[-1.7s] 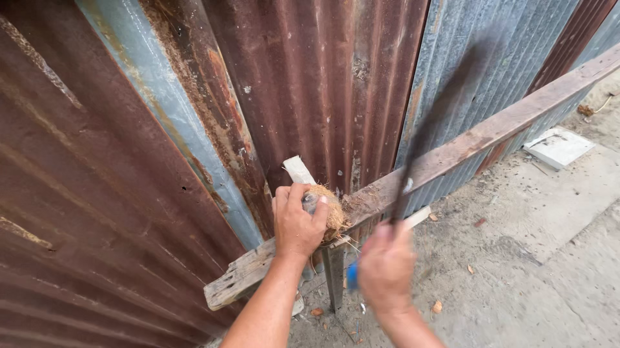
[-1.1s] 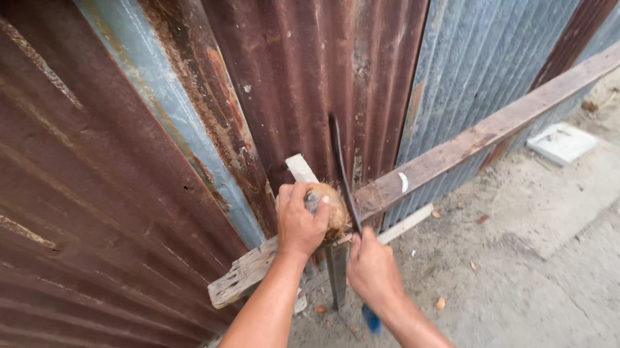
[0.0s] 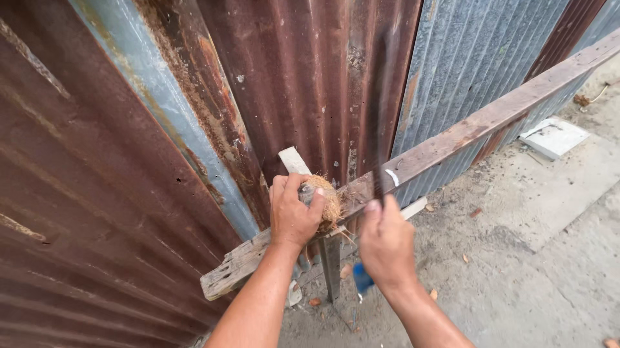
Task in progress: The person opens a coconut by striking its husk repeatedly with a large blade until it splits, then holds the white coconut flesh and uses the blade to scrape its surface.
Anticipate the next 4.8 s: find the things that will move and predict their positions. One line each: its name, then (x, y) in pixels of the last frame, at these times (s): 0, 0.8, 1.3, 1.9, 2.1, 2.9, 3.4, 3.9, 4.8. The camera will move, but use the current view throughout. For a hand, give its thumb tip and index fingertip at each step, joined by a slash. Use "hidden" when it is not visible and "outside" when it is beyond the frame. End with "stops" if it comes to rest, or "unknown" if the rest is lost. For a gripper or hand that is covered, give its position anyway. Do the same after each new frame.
brown husked coconut: (316, 202) (316, 209) (315, 208) (314, 204) (313, 205) (316, 202) (317, 203) (315, 202) (302, 206)
machete with blue handle: (379, 155) (355, 202) (373, 170) (426, 128) (344, 212) (425, 132) (459, 131) (417, 126) (361, 182)
left hand: (320, 193)/(308, 180) (321, 198)/(308, 184) (317, 197)/(305, 185) (317, 194)/(305, 182) (314, 193)/(302, 184) (317, 192)/(305, 180) (317, 192)/(304, 181) (316, 191)/(303, 180) (303, 201)/(294, 178)
right hand: (374, 210)/(369, 223) (358, 239)/(362, 240) (372, 215)/(371, 227) (384, 206)/(376, 219) (348, 243)/(353, 255) (386, 201)/(378, 211) (401, 203)/(388, 216) (392, 191)/(380, 207) (335, 205)/(347, 207)

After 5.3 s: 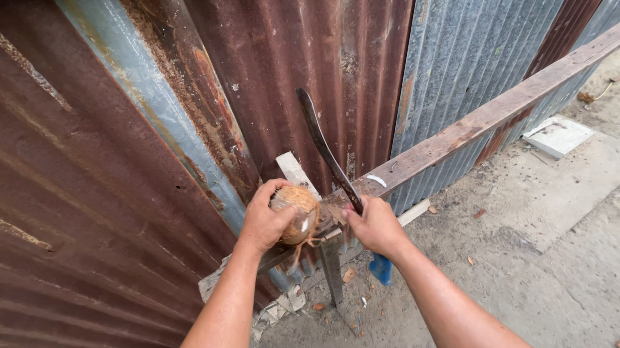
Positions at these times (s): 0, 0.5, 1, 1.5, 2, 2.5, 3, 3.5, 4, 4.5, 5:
brown husked coconut: (294, 212) (313, 198) (314, 198) (315, 200) (315, 199) (314, 199) (316, 202) (314, 201) stops
machete with blue handle: (342, 180) (367, 182) (348, 179) (358, 175) (355, 197) (351, 196) (352, 189) (353, 204) (352, 199) (356, 170) (357, 197)
left hand: (296, 206)/(288, 183) (323, 205)/(308, 174) (315, 183)/(306, 174) (313, 183)/(305, 178) (316, 182)/(307, 180) (317, 184)/(306, 178) (321, 188)/(311, 183) (319, 186)/(307, 182) (321, 184)/(309, 180) (308, 184)/(299, 177) (307, 182)/(301, 178)
right hand: (346, 211)/(351, 217) (366, 212)/(368, 225) (351, 217)/(346, 223) (357, 206)/(359, 219) (359, 224)/(361, 237) (353, 221)/(355, 235) (354, 213)/(358, 224) (354, 225)/(359, 231) (353, 222)/(357, 231) (354, 210)/(352, 222) (358, 232)/(359, 241)

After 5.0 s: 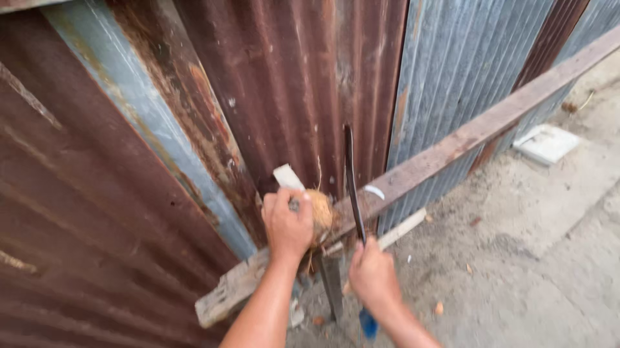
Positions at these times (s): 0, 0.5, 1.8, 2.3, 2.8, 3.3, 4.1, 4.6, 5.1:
machete with blue handle: (356, 211) (342, 216) (351, 208) (352, 216) (352, 229) (342, 220) (410, 129) (398, 130) (382, 143)
left hand: (306, 196)/(299, 193) (325, 209)/(308, 186) (320, 198)/(308, 191) (319, 199)/(309, 193) (317, 199)/(306, 192) (321, 205)/(309, 198) (311, 203)/(300, 194) stops
right hand: (358, 246)/(359, 256) (351, 246)/(353, 257) (352, 236)/(356, 247) (355, 238)/(359, 251) (353, 252)/(356, 264) (344, 238)/(347, 251) (384, 197)/(372, 214) (386, 196)/(377, 212) (373, 187)/(370, 198)

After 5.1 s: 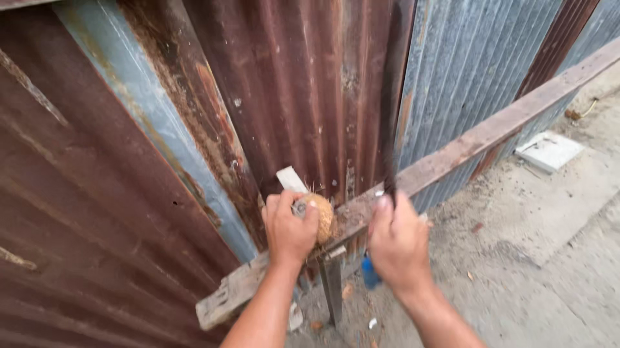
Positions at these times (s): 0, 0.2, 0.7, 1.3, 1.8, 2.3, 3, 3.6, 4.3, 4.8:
machete with blue handle: (389, 145) (402, 148) (345, 221) (408, 144) (393, 146) (381, 158) (359, 214) (350, 215) (392, 156) (386, 152)
left hand: (313, 204)/(302, 195) (308, 207)/(296, 188) (330, 219)/(315, 192) (318, 201)/(307, 189) stops
right hand: (381, 189)/(376, 201) (392, 199)/(382, 218) (353, 254)/(355, 267) (388, 209)/(376, 218) (388, 197)/(386, 208) (383, 207)/(381, 217) (349, 240)/(353, 245) (352, 240)/(357, 251) (391, 205)/(387, 215) (383, 207)/(375, 225)

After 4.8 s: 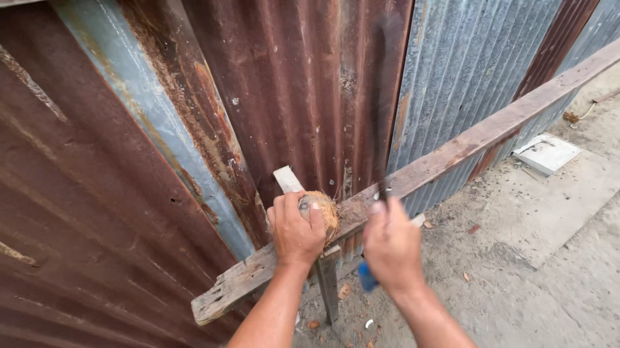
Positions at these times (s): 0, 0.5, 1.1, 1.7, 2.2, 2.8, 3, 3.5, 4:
machete with blue handle: (381, 155) (374, 159) (423, 134) (432, 155) (362, 208) (361, 200) (347, 219) (355, 217) (381, 167)
left hand: (315, 206)/(302, 191) (314, 207)/(303, 197) (312, 206)/(300, 195) (309, 206)/(298, 194) (307, 204)/(296, 192) (331, 215)/(301, 194) (325, 217)/(303, 194) (319, 207)/(307, 192) (310, 193)/(301, 189)
right hand: (377, 209)/(369, 226) (372, 200)/(370, 213) (396, 202)/(382, 214) (370, 218)/(365, 228) (353, 225)/(350, 239) (362, 221)/(361, 239) (351, 239)/(353, 257) (352, 246)/(356, 255) (371, 208)/(364, 215)

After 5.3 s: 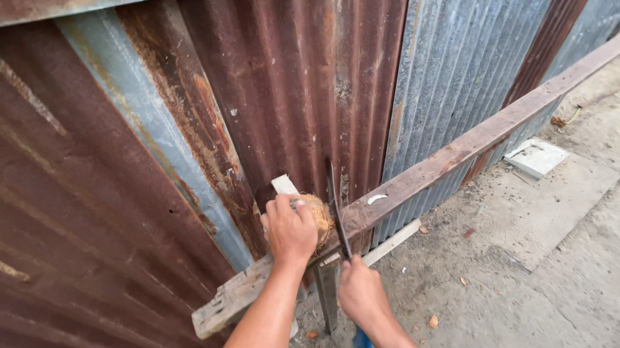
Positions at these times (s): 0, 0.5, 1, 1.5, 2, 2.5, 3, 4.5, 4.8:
machete with blue handle: (343, 237) (336, 217) (347, 236) (339, 223) (336, 223) (342, 236) (347, 236) (408, 145) (338, 221)
left hand: (302, 204)/(295, 200) (305, 203)/(298, 198) (301, 206)/(293, 203) (300, 207)/(294, 201) (300, 207)/(291, 201) (299, 213)/(291, 207) (312, 214)/(295, 196) (305, 211)/(297, 205) (303, 207)/(295, 203)
right hand: (346, 260)/(351, 265) (338, 245)/(343, 252) (349, 258)/(353, 262) (340, 244)/(345, 254) (340, 247)/(343, 254) (345, 255)/(348, 262) (351, 260)/(351, 274) (371, 211)/(372, 223) (341, 249)/(346, 256)

